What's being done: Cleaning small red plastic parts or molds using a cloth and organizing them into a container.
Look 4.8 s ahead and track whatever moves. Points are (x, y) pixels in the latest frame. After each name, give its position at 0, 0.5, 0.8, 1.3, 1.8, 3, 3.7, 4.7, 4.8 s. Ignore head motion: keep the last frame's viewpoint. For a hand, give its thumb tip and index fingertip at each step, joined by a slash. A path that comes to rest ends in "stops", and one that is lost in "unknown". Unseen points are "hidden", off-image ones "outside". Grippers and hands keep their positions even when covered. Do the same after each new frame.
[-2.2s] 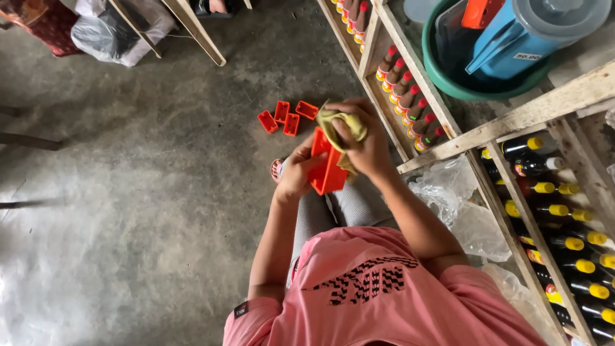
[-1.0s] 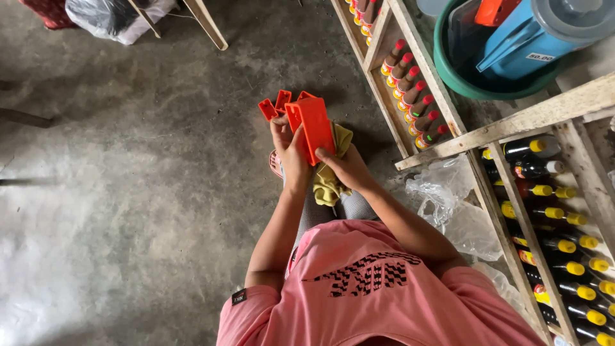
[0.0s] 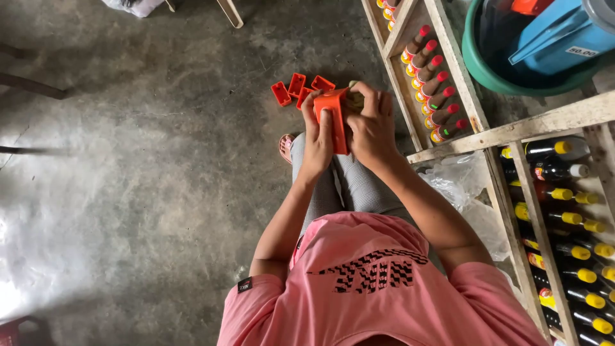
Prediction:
red plastic box: (332, 120) (325, 120) (314, 109) (315, 114) (325, 118) (317, 126) (330, 134) (340, 135) (331, 118)
yellow cloth: (355, 99) (344, 128) (336, 142) (345, 148) (340, 112) (344, 143) (364, 158) (382, 110) (384, 100)
left hand: (321, 110)/(317, 91) (306, 119)/(310, 96) (306, 125)/(300, 107) (296, 109)/(305, 95) (315, 110)/(315, 99) (310, 113)/(314, 110) (321, 126)/(321, 109) (325, 140)/(324, 142) (324, 131)/(326, 134)
right hand: (344, 119)/(345, 122) (337, 114)/(331, 115) (325, 128)/(323, 130) (340, 141)/(338, 132) (331, 137)/(322, 128) (340, 146)/(334, 142) (347, 123)/(347, 132) (369, 115)/(379, 109) (364, 109)/(377, 105)

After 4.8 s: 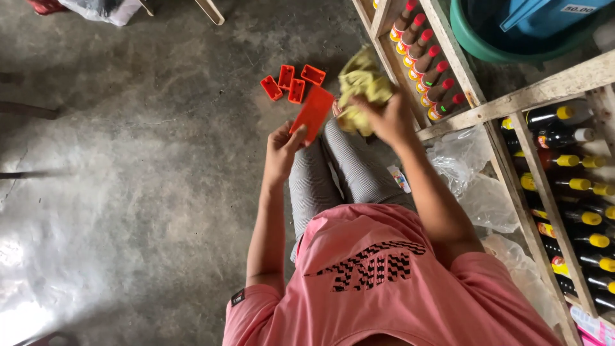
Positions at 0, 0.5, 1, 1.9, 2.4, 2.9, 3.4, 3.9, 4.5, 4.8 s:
red plastic box: (312, 114) (326, 108) (317, 105) (298, 122) (306, 123) (314, 125) (313, 127) (318, 125) (324, 135) (329, 105)
yellow cloth: (363, 90) (339, 75) (334, 86) (312, 123) (365, 115) (367, 169) (357, 174) (327, 150) (371, 125) (362, 92)
left hand: (307, 129)/(309, 131) (333, 132)/(336, 147) (322, 126)/(331, 121) (263, 101)/(285, 89) (280, 102)/(299, 90) (291, 101)/(311, 92) (288, 105)/(311, 98) (293, 103)/(318, 93) (308, 123)/(306, 124) (324, 110)/(318, 124)
right hand: (343, 102)/(356, 96) (350, 85)/(342, 78) (342, 69)/(332, 73) (313, 128)/(312, 119) (325, 137)/(318, 142) (328, 139)/(318, 142) (334, 144)/(314, 142) (315, 163)/(319, 129) (352, 137)/(360, 121) (347, 114)/(360, 88)

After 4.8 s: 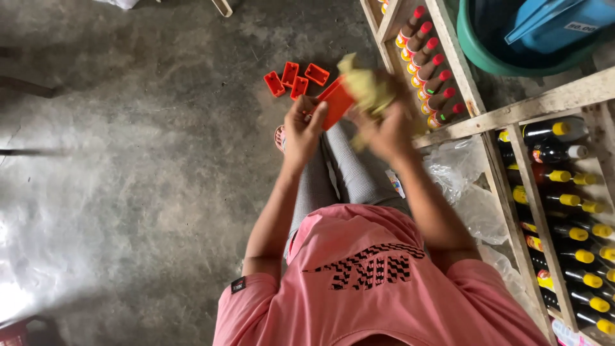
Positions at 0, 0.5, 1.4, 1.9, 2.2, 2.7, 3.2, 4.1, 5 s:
red plastic box: (333, 102) (339, 93) (332, 117) (329, 114) (361, 158) (350, 131) (331, 116) (335, 108) outside
yellow cloth: (367, 90) (359, 101) (360, 119) (359, 109) (357, 81) (374, 115) (398, 88) (404, 132) (440, 121)
left hand: (328, 107)/(321, 120) (337, 115)/(330, 129) (314, 106)/(335, 90) (340, 154)/(318, 86) (356, 195)/(357, 114) (354, 176)/(331, 85) (312, 107)/(325, 91) (327, 103)/(315, 73) outside
right hand: (351, 112)/(365, 87) (378, 60)/(365, 57) (348, 110)/(345, 104) (371, 96)/(372, 70) (381, 67)/(368, 62) (352, 92)/(344, 92) (410, 76)/(417, 62) (346, 100)/(350, 100) (451, 105)/(449, 108)

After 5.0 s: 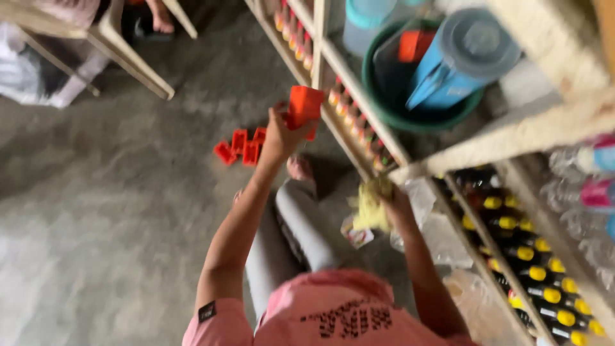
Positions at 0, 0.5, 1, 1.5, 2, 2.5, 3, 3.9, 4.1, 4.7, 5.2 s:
red plastic box: (304, 111) (402, 80) (383, 94) stops
yellow cloth: (372, 205) (381, 202) (374, 205) (318, 162) (286, 145) (286, 142) (283, 146) (232, 178) (246, 170) (246, 187) (276, 177)
red plastic box: (251, 153) (251, 153) (251, 153) (251, 153) (251, 153) (251, 153) (253, 184) (254, 196) (257, 180) (266, 181) (270, 181)
left hand: (318, 121)/(287, 98) (398, 60)/(408, 51) (388, 64)/(412, 42) (257, 120)/(255, 106) (238, 197)/(235, 194) (254, 183)/(255, 182) (246, 174)/(242, 174) (252, 207)/(250, 194) (261, 208)/(255, 187) (259, 209)/(251, 189) (260, 207)/(258, 188)
right hand: (376, 191)/(377, 190) (384, 193)/(389, 198) (378, 194)/(379, 196) (326, 171)/(329, 154) (293, 140)/(302, 138) (293, 141)/(294, 136) (290, 134)/(293, 133) (240, 187)/(229, 170) (254, 165)/(247, 157) (265, 164)/(261, 153) (274, 167)/(271, 161)

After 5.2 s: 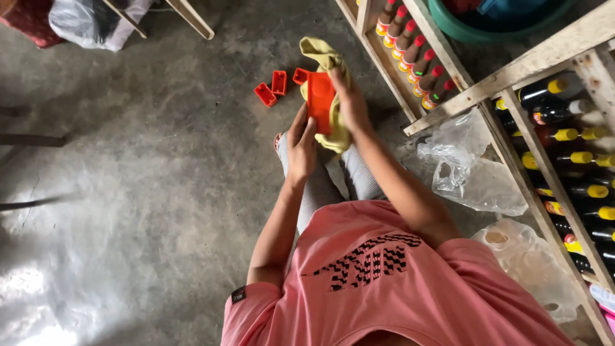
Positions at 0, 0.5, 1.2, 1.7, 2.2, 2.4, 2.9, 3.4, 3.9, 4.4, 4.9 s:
yellow cloth: (332, 86) (335, 93) (315, 112) (335, 122) (362, 125) (355, 111) (392, 109) (427, 64) (362, 130) (358, 78) (352, 129)
red plastic box: (321, 101) (329, 110) (310, 114) (280, 75) (336, 64) (344, 49) (383, 53) (349, 70) (348, 78) (341, 82) (328, 88)
left hand: (313, 120)/(310, 100) (296, 105)/(321, 97) (269, 107)/(288, 74) (284, 64)/(269, 41) (328, 42)/(338, 24) (344, 31)/(357, 10) (404, 71)/(396, 34) (319, 26)/(353, 16) (336, 32)/(350, 23) (313, 43)/(343, 37) (294, 51)/(314, 42)
right hand: (333, 70)/(327, 69) (362, 79)/(348, 82) (322, 124)/(312, 120) (343, 112)/(326, 83) (341, 111)/(348, 68) (346, 98)/(363, 53) (392, 85)/(400, 51) (427, 52)/(445, 34) (371, 104)/(368, 98) (331, 123)/(340, 78) (329, 143)/(328, 94)

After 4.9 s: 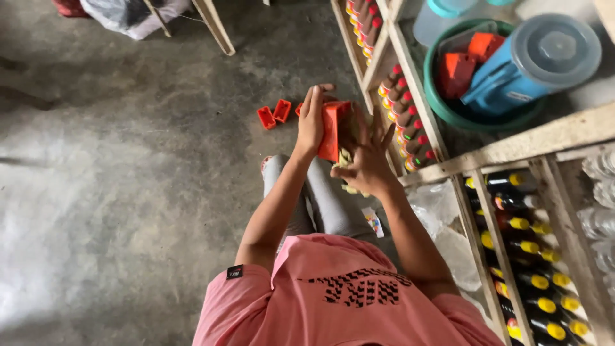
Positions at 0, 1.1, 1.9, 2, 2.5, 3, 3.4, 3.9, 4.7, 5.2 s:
yellow cloth: (348, 168) (258, 182) (259, 173) (264, 164) (276, 169) (284, 163) (276, 192) (309, 145) (301, 129) (313, 139)
red plastic box: (334, 130) (247, 175) (241, 181) (239, 178) (252, 180) (254, 180) (254, 173) (271, 160) (278, 141) (288, 142)
left hand: (320, 90)/(337, 89) (216, 152)/(241, 149) (216, 156)/(235, 153) (213, 154)/(233, 151) (223, 152)/(242, 153) (227, 150)/(248, 152) (228, 142)/(251, 141) (261, 166)/(252, 172) (292, 158)/(283, 169) (277, 161)/(253, 137)
right hand: (326, 173)/(335, 133) (248, 221)/(246, 182) (240, 226)/(255, 196) (240, 226)/(257, 200) (247, 224)/(273, 194) (248, 222)/(265, 181) (272, 209)/(278, 188) (336, 122)/(317, 133) (295, 137)/(305, 115) (327, 118)/(321, 115)

